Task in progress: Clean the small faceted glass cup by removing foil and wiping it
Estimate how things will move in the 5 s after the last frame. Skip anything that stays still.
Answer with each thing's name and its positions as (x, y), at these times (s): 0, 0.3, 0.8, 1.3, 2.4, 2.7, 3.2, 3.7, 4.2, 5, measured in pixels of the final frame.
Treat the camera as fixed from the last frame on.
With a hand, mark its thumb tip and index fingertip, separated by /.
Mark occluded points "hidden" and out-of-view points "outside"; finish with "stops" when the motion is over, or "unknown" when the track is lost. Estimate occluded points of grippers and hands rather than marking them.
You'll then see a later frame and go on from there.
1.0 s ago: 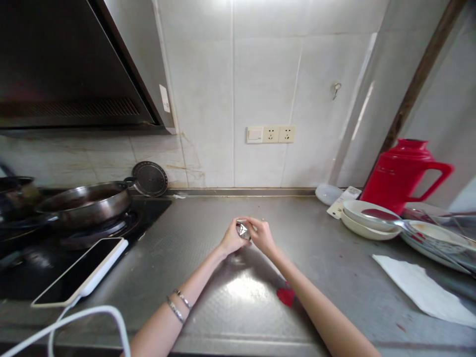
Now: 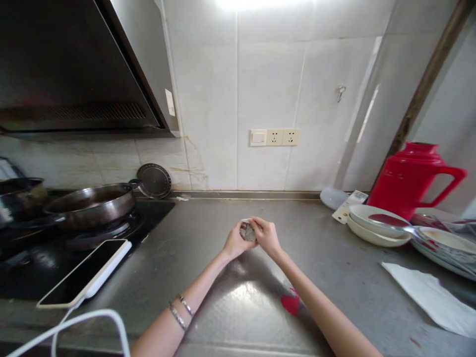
small faceted glass cup: (248, 231) (243, 230) (245, 229) (245, 228) (237, 223) (241, 226) (239, 226) (245, 231) (255, 225) (251, 232)
small folded white wipe: (248, 220) (243, 221) (245, 220) (247, 221) (245, 223) (246, 221) (244, 222) (251, 219) (257, 217) (256, 219)
left hand: (257, 243)/(251, 225) (255, 237)/(249, 222) (255, 238)/(250, 221) (255, 237)/(247, 221) (248, 228)/(241, 221) (253, 235)/(243, 222) (251, 235)/(240, 220) (251, 228)/(252, 231) (254, 232)/(240, 217) (258, 249)/(250, 221)
right hand: (250, 221)/(244, 223) (250, 228)/(241, 224) (253, 229)/(243, 223) (255, 228)/(246, 223) (251, 229)/(244, 223) (251, 230)/(244, 221) (248, 234)/(240, 227) (252, 228)/(247, 220) (252, 227)/(252, 218) (257, 220)/(253, 223)

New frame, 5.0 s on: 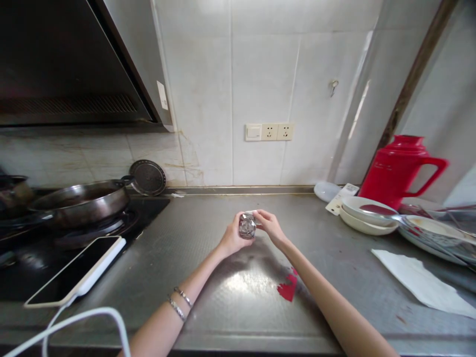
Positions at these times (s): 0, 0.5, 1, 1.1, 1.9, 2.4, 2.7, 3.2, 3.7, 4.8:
small folded white wipe: (251, 212) (248, 216) (246, 217) (246, 216) (251, 214) (241, 219) (247, 214) stops
right hand: (253, 213)/(249, 216) (253, 217)/(247, 219) (253, 220)/(244, 220) (253, 218)/(246, 219) (257, 213)/(251, 218) (249, 228)/(238, 226) (255, 218)/(247, 214) (254, 220)/(245, 216) (253, 219)/(245, 214) (254, 216)/(247, 217)

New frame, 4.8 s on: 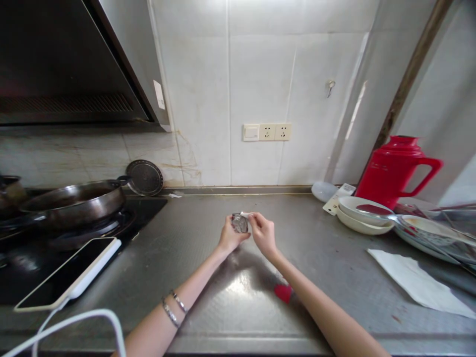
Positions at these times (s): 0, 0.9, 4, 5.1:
right hand: (251, 216)/(244, 217) (246, 226)/(238, 223) (249, 227)/(238, 221) (255, 213)/(249, 213)

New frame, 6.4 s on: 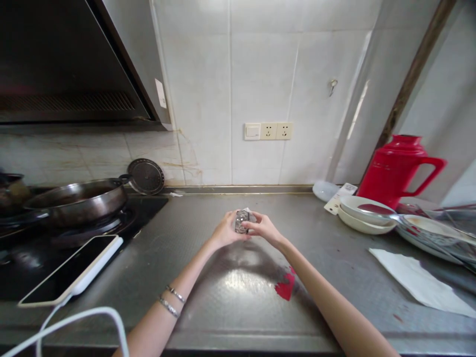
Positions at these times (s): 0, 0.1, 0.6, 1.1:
right hand: (244, 223)/(241, 215) (245, 221)/(241, 215) (253, 210)/(248, 216) (251, 216)/(244, 215)

